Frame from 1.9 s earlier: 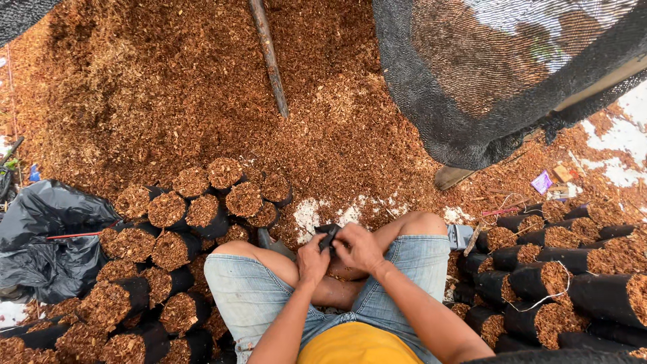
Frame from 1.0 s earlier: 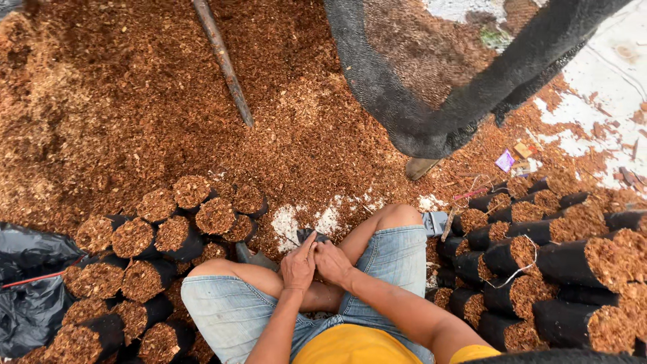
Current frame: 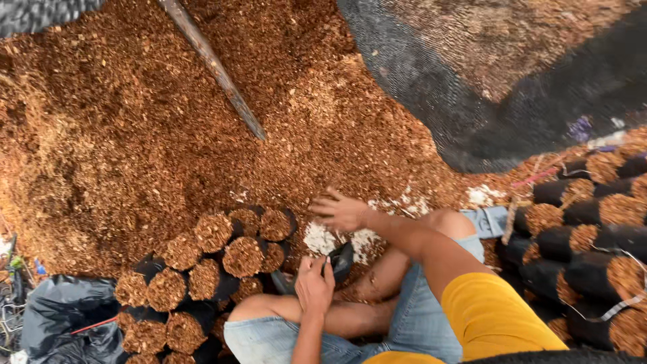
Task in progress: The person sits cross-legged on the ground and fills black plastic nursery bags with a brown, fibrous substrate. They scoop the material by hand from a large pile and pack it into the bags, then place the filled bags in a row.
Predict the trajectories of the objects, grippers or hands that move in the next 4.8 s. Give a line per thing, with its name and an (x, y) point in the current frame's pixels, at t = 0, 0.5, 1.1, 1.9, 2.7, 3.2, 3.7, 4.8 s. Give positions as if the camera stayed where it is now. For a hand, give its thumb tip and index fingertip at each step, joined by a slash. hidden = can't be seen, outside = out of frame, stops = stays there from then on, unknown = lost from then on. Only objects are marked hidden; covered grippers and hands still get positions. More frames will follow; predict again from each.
black plastic nursery bag: (341, 261) (351, 233) (366, 241) (366, 254) (364, 252) (354, 258) (356, 253) (353, 249)
left hand: (328, 262)/(325, 257) (332, 244)/(333, 230) (363, 249)/(359, 241) (354, 276)/(353, 245) (355, 264)/(351, 239) (346, 271)/(340, 243) (346, 264)/(341, 253) (351, 256)/(336, 239)
right hand: (328, 234)/(310, 221) (366, 161)/(359, 140) (382, 189)/(366, 191) (362, 237)/(346, 227) (351, 216)/(351, 196) (360, 254)/(361, 249) (339, 239)/(357, 216) (355, 259)/(355, 233)

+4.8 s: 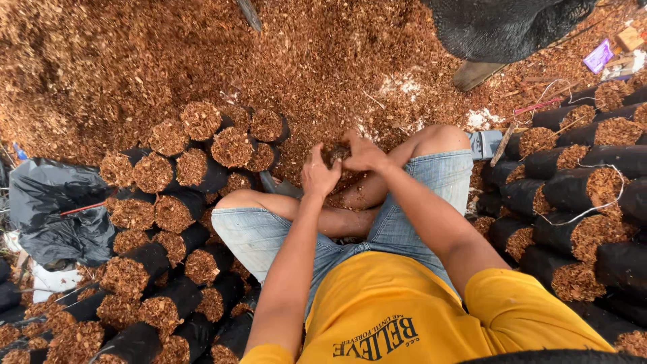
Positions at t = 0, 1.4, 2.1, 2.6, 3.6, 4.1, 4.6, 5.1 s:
left hand: (336, 162)/(322, 145) (325, 168)/(325, 159) (333, 152)/(327, 160) (332, 163)/(331, 156) (334, 168)/(325, 152) (333, 165)/(335, 168) (326, 162)/(329, 158) (326, 158)/(322, 156)
right hand: (339, 168)/(343, 145) (329, 161)/(324, 155) (315, 127)/(312, 102) (343, 127)/(336, 118) (374, 148)/(350, 130) (348, 165)/(340, 136) (346, 169)/(341, 141) (346, 165)/(338, 144)

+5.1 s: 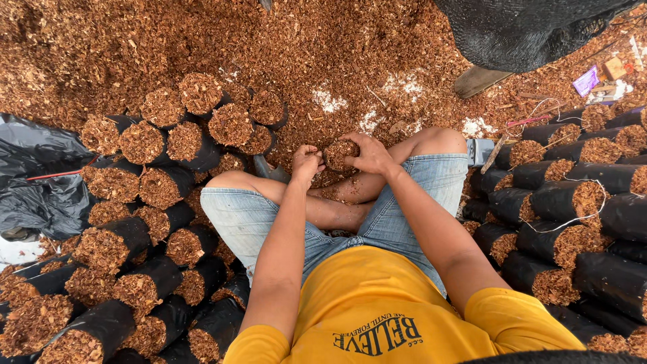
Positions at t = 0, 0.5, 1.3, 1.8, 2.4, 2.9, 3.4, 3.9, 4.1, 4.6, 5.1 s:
black plastic nursery bag: (340, 156) (341, 158) (349, 157) (349, 158) (342, 155) (340, 157) (340, 144) (328, 153) (314, 154) (292, 168) (297, 162)
left hand: (321, 152)/(318, 149) (310, 128)/(308, 126) (342, 169)/(339, 161) (343, 162)/(339, 146) (329, 153)/(326, 148) (328, 135)/(322, 145) (327, 133)/(325, 141) (327, 154)/(311, 146) (312, 158)/(294, 147) (281, 171)/(284, 158) (288, 167)/(281, 167)
right hand: (344, 159)/(338, 137) (346, 164)/(340, 140) (350, 153)/(348, 143) (352, 129)/(318, 131) (342, 140)/(338, 128) (338, 148)/(339, 136) (338, 147)/(347, 129) (337, 142)/(339, 135) (343, 176)/(353, 173) (307, 173)/(295, 157) (332, 117)/(328, 94)

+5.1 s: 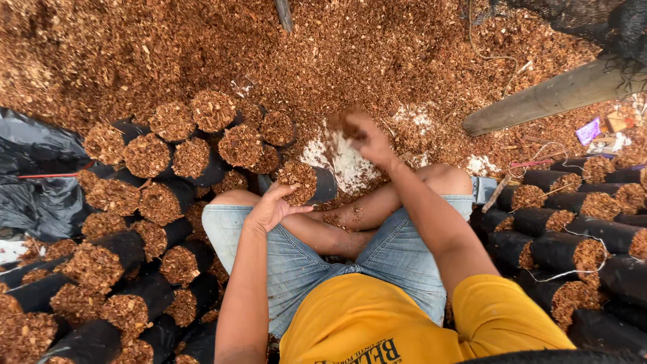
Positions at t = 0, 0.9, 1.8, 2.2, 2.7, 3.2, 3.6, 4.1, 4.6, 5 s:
black plastic nursery bag: (305, 184) (313, 120) (227, 75) (234, 75) stops
black plastic nursery bag: hidden hidden hidden hidden hidden hidden (480, 187) (479, 187) (496, 191) (488, 185)
left hand: (297, 190)/(289, 187) (311, 127)/(298, 109) (213, 78)/(212, 65) (220, 69)/(225, 54) (289, 181)/(285, 173) (287, 187)/(282, 179) stops
right hand: (344, 142)/(342, 119) (380, 167)/(377, 152) (361, 166)/(361, 154) (341, 118)/(344, 91) (427, 141)/(438, 134) (462, 180)/(462, 184) (488, 183)/(490, 187) (495, 190)/(496, 192) (520, 191)/(518, 196) (505, 181)/(504, 191)

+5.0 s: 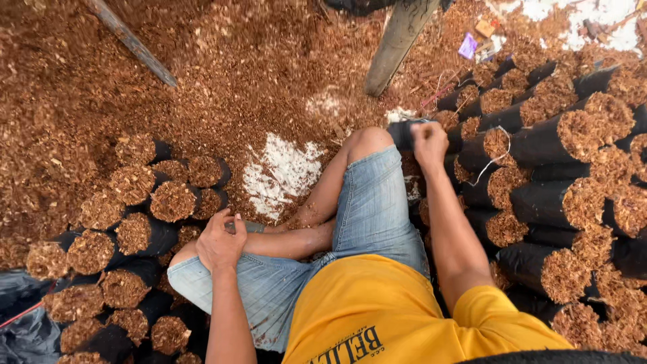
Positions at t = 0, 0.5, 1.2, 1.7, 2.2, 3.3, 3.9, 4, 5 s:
black plastic nursery bag: (404, 133) (403, 138) (391, 132) (387, 127) (388, 128) (410, 140) (358, 137) (334, 162) (293, 186)
left hand: (237, 218)/(229, 214) (240, 219)/(231, 212) (239, 218)/(230, 212) (240, 219)/(230, 213) (240, 219)/(229, 213) (242, 221)/(231, 212) (317, 201)/(293, 171) (342, 193)/(316, 160) (279, 199)/(276, 197)
right hand: (414, 124)/(419, 132) (421, 132)/(417, 143) (389, 136)/(388, 133) (395, 132)/(402, 134) (390, 137)/(388, 137) (392, 125)/(399, 124) (363, 124)/(349, 121) (339, 142)/(327, 140) (308, 178)/(303, 173)

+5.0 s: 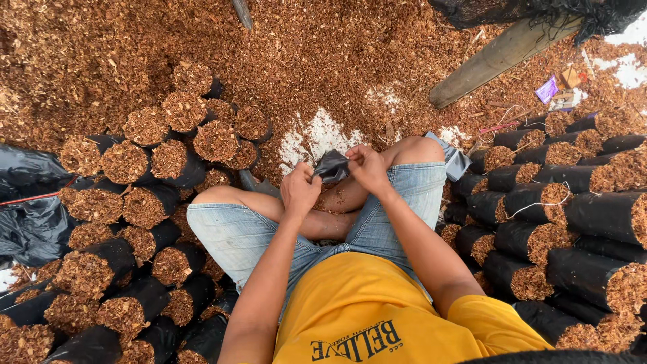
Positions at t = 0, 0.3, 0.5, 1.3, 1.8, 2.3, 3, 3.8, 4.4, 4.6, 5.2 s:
black plastic nursery bag: (332, 167) (334, 166) (320, 161) (316, 158) (321, 142) (320, 154) (314, 153) (327, 160) (331, 156) (331, 163) (331, 164)
left hand: (315, 175)/(313, 173) (319, 172)/(326, 167) (310, 167)/(317, 155) (302, 149)/(306, 153) (305, 126)/(313, 143) (313, 155)/(308, 146) (315, 157)/(311, 131) (319, 168)/(314, 145) (321, 170)/(324, 153) (321, 175)/(326, 157) (324, 183)/(324, 162)
right hand: (348, 165)/(345, 158) (330, 176)/(324, 174) (331, 180)/(321, 172) (315, 41)/outside (351, 54)/(363, 55) (347, 104)/(333, 104) (323, 142)/(310, 129) (330, 150)/(325, 142) (333, 152)/(336, 138) (338, 155)/(335, 151) (338, 166)/(340, 160)

